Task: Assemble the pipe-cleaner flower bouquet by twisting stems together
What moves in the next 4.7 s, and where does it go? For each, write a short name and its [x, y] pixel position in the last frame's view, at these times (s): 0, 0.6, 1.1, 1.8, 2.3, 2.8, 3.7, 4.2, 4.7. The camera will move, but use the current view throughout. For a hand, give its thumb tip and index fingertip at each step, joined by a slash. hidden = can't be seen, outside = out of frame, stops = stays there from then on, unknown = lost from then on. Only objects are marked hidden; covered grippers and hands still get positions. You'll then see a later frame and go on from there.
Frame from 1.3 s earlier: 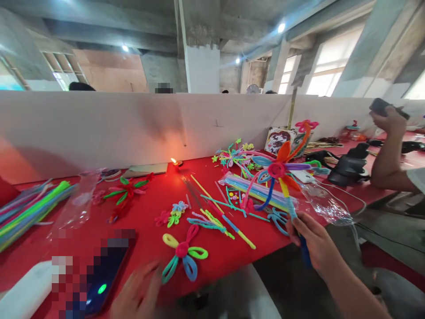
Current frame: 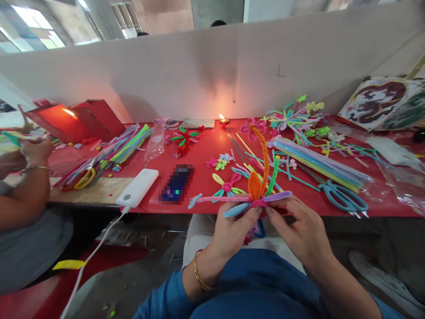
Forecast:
multicolored pipe-cleaner flower wand: [258, 204] [265, 208] [262, 210] [264, 206] [270, 210] [266, 208] [268, 218] [269, 217] [270, 225]
left hand: [261, 207]/[260, 204] [271, 215]/[268, 220] [259, 206]/[258, 210] [267, 209]/[266, 201] [272, 216]/[270, 209] [268, 210]/[268, 208] [267, 214]/[265, 215] [266, 213]/[263, 211] [266, 218]/[261, 220]
right hand: [268, 208]/[265, 208] [273, 206]/[276, 215] [270, 212]/[269, 214] [274, 216]/[270, 216] [278, 210]/[277, 212] [277, 210]/[272, 213] [274, 211]/[276, 216] [272, 218]/[266, 214] [275, 224]/[269, 225]

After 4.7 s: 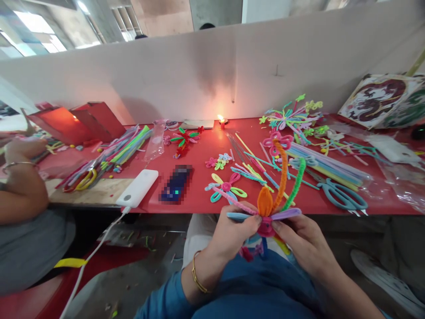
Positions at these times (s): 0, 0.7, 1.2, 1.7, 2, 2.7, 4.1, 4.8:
multicolored pipe-cleaner flower wand: [266, 223] [281, 208] [277, 214] [276, 214] [278, 214] [272, 213] [275, 212] [269, 217]
left hand: [262, 216]/[258, 219] [246, 215]/[247, 214] [266, 223]/[274, 212] [267, 222]/[273, 212] [274, 223]/[277, 215] [271, 220]/[268, 210] [273, 218]/[263, 210] [271, 222]/[271, 219]
right hand: [271, 222]/[265, 224] [288, 204]/[287, 200] [279, 214]/[272, 211] [278, 216]/[273, 213] [283, 216]/[278, 211] [277, 216]/[272, 213] [282, 213]/[283, 207] [275, 219]/[271, 211]

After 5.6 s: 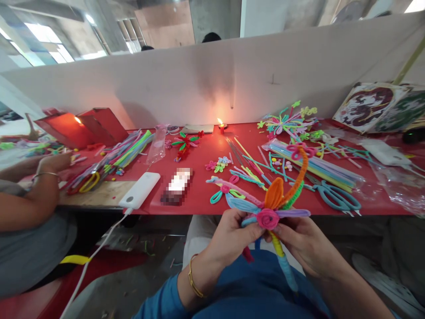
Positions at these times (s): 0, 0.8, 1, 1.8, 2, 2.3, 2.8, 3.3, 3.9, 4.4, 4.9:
multicolored pipe-cleaner flower wand: [268, 218] [266, 222] [268, 227] [270, 225] [268, 221] [273, 229] [270, 232] [271, 230] [269, 235] stops
left hand: [269, 224]/[272, 224] [265, 221]/[265, 222] [272, 228]/[271, 224] [265, 220]/[262, 223] [265, 218]/[261, 217] [270, 227]/[267, 228] [259, 229]/[257, 237] [264, 224]/[265, 224] [262, 212]/[264, 206] [256, 208]/[258, 215] [252, 207]/[253, 204]
right hand: [270, 224]/[265, 219] [292, 223]/[290, 220] [279, 224]/[274, 225] [290, 223]/[290, 220] [290, 227]/[286, 222] [276, 222]/[271, 221] [271, 223]/[269, 222] [275, 221]/[271, 220] [272, 230]/[269, 229] [272, 230]/[271, 228] [272, 227]/[271, 226]

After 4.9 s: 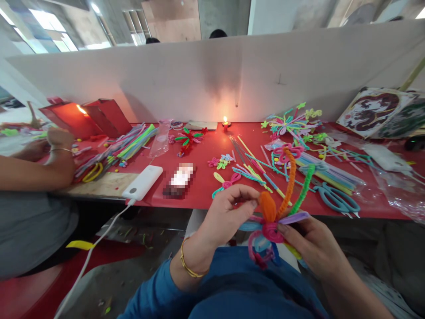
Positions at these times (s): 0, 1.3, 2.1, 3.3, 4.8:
multicolored pipe-cleaner flower wand: [272, 230] [289, 206] [288, 204] [255, 194] [271, 183]
left hand: [256, 201]/[257, 199] [241, 193]/[245, 199] [261, 211]/[261, 224] [264, 212]/[260, 220] [267, 216]/[266, 224]
right hand: [275, 221]/[273, 221] [298, 201]/[297, 198] [297, 201]/[297, 198] [280, 208]/[272, 207] [299, 202]/[289, 204]

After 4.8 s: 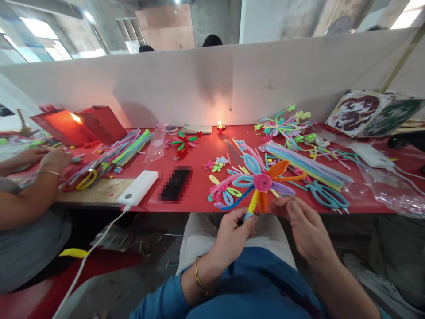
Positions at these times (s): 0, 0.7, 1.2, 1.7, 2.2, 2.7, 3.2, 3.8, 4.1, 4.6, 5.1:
multicolored pipe-cleaner flower wand: [262, 183] [307, 184] [291, 200] [267, 216] [260, 218] [256, 215] [252, 222] [259, 205] [258, 205] stops
left hand: [260, 215]/[259, 222] [268, 235]/[269, 224] [257, 215]/[258, 212] [263, 219]/[262, 212] [254, 213]/[253, 213] [251, 212]/[252, 208] [250, 212]/[252, 207] [260, 215]/[260, 207] [258, 212]/[256, 206] [258, 213]/[256, 213] [257, 213]/[256, 214]
right hand: [287, 200]/[279, 202] [311, 187]/[314, 183] [299, 199]/[302, 190] unknown

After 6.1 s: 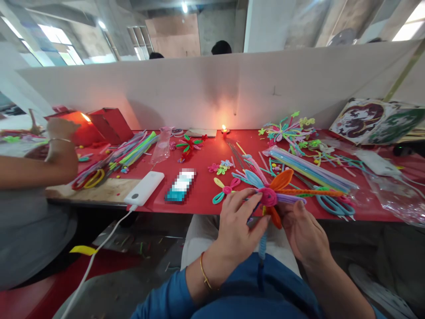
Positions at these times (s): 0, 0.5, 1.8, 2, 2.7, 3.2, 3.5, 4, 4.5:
multicolored pipe-cleaner flower wand: [268, 198] [270, 199] [263, 168] [268, 170] [302, 165] [343, 151] [352, 153] [365, 149] [318, 167]
left hand: [267, 217]/[266, 195] [264, 217]/[263, 201] [266, 224]/[267, 228] [269, 229]/[270, 230] [260, 240]/[263, 233] [224, 232]/[220, 241] [222, 233]/[221, 240] [224, 233]/[221, 242] [228, 238]/[227, 243]
right hand: [295, 198]/[276, 198] [294, 195]/[286, 197] [265, 245]/[253, 254] [267, 243]/[256, 247] [280, 230]/[272, 227] [316, 208]/[309, 202] [333, 200]/[326, 196] [351, 196]/[359, 199] [329, 209]/[332, 208]

